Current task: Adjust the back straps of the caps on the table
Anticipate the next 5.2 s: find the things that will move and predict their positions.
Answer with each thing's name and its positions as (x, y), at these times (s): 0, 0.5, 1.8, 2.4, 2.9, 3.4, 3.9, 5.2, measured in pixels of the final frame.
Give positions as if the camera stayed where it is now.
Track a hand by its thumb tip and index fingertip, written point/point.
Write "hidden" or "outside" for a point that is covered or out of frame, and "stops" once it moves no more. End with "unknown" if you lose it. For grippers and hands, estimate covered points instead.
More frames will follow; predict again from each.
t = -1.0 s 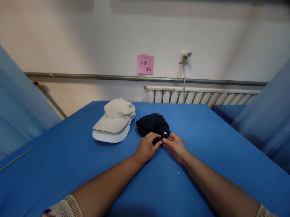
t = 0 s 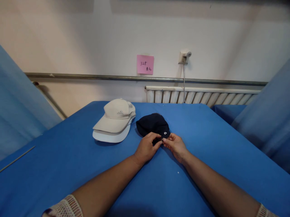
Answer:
left hand: (161, 142)/(162, 138) (161, 141)/(163, 138) (161, 142)/(162, 139) (161, 142)/(162, 139) (162, 142)/(163, 139) (162, 142)/(163, 139) (161, 142)/(162, 136) (159, 139)/(159, 131)

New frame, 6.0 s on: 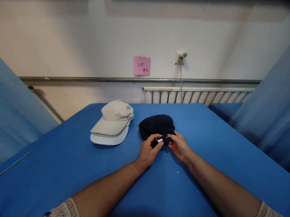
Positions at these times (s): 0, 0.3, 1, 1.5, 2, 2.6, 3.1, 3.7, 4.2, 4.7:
left hand: (162, 144)/(162, 137) (160, 139)/(158, 134) (162, 142)/(161, 137) (161, 140)/(160, 142) (159, 141)/(157, 144) (159, 140)/(157, 145) (159, 140)/(158, 142) (160, 140)/(158, 140) (161, 141)/(158, 140) (160, 139)/(159, 138)
right hand: (168, 135)/(170, 135) (166, 138)/(167, 134) (166, 135)/(167, 135) (163, 138)/(164, 136) (160, 140)/(164, 137) (160, 144)/(160, 140) (162, 141)/(163, 138) (165, 139)/(165, 135) (164, 141)/(163, 135) (162, 142)/(163, 140)

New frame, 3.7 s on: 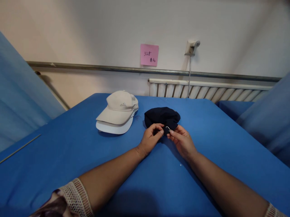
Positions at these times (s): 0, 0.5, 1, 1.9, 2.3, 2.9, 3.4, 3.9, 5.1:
dark navy baseball cap: (162, 118) (162, 119) (162, 119) (162, 120) (162, 120) (165, 121) (166, 121) (165, 121) (165, 127)
left hand: (164, 131)/(162, 131) (166, 133)/(162, 132) (165, 131)/(163, 130) (166, 131)/(163, 131) (167, 131)/(164, 132) (157, 125)/(156, 121) (155, 123)/(151, 121) (150, 123)/(149, 121) (156, 125)/(156, 121)
right hand: (170, 131)/(170, 127) (169, 133)/(168, 128) (166, 134)/(167, 132) (168, 135)/(168, 132) (166, 134)/(169, 135) (172, 130)/(173, 127) (176, 127)/(175, 124) (181, 124)/(177, 123) (174, 126)/(171, 126)

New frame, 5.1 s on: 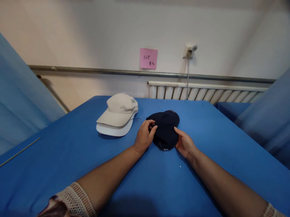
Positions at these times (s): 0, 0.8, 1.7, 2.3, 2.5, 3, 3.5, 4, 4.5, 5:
dark navy baseball cap: (164, 129) (161, 133) (161, 130) (157, 126) (157, 126) (157, 123) (157, 124) (155, 126) (158, 128) (156, 131)
left hand: (156, 127)/(155, 123) (148, 121)/(147, 119) (149, 142)/(153, 139) (140, 132)/(142, 131) (141, 134)/(144, 130) (141, 135)/(144, 132) (143, 136)/(144, 131) (143, 129)/(144, 125) (155, 116)/(156, 114) (158, 106)/(161, 105)
right hand: (174, 128)/(170, 128) (173, 129)/(173, 129) (175, 130)/(176, 129) (176, 126)/(177, 125) (170, 131)/(171, 126) (161, 140)/(159, 135) (164, 140)/(161, 136) (168, 136)/(165, 135) (178, 125)/(178, 124) (178, 132)/(175, 135)

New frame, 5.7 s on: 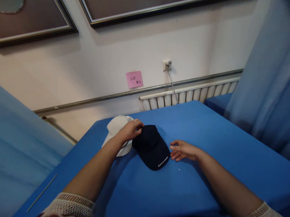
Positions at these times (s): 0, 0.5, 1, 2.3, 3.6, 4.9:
dark navy baseball cap: (151, 146) (159, 136) (169, 125) (195, 109) stops
beige baseball cap: (116, 128) (116, 128) (116, 128) (116, 128) (160, 140) (153, 130)
left hand: (140, 131)/(145, 129) (141, 122)/(145, 120) (151, 123)/(152, 118) (164, 149)/(166, 145) (138, 131)/(138, 135) (151, 156)/(155, 152)
right hand: (169, 146)/(170, 146) (173, 141)/(177, 144) (183, 130)/(186, 131) (197, 128)/(199, 126) (190, 126)/(191, 128) (162, 151)/(163, 146)

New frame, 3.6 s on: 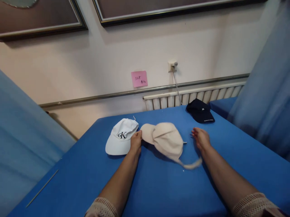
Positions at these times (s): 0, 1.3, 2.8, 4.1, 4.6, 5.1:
beige baseball cap: (164, 139) (158, 128) (154, 132) stops
left hand: (142, 129)/(142, 134) (155, 155)/(160, 151) (160, 149)/(161, 151) (160, 151)/(160, 147) (162, 152)/(164, 145) (161, 149)/(161, 148)
right hand: (194, 127)/(195, 129) (166, 151)/(166, 146) (164, 144)/(165, 145) stops

